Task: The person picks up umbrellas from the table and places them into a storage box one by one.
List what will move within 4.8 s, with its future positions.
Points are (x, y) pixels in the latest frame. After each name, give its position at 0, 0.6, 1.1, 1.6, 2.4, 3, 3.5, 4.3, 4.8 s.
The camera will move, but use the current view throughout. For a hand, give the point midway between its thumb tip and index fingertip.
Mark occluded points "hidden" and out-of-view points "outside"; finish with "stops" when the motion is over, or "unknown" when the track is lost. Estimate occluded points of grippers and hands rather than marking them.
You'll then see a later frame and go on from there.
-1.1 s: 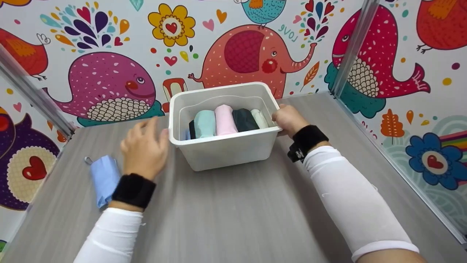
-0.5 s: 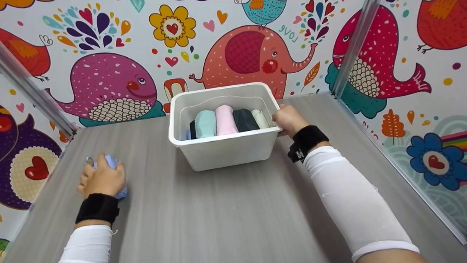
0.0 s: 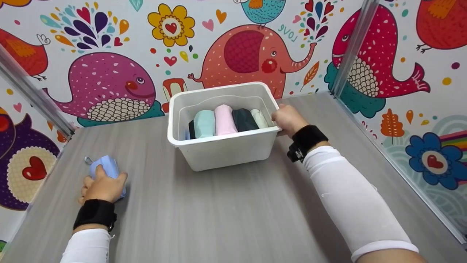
light blue folded umbrella: (107, 178) (107, 177) (107, 177) (109, 177) (109, 177) (109, 177) (110, 167) (114, 135) (129, 122)
left hand: (110, 171) (113, 174) (113, 178) (113, 181) (113, 183) (113, 181) (114, 172) (119, 148) (133, 134)

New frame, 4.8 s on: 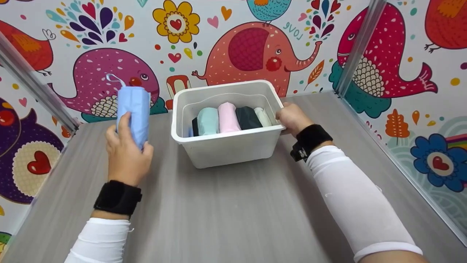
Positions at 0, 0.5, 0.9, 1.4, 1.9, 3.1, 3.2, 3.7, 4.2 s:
light blue folded umbrella: (134, 118) (161, 98) (180, 94) (190, 95) (196, 105) (200, 113) (200, 114) (193, 117) (193, 119)
left hand: (137, 130) (164, 110) (182, 105) (193, 105) (198, 114) (199, 120) (199, 122) (201, 134) (202, 137)

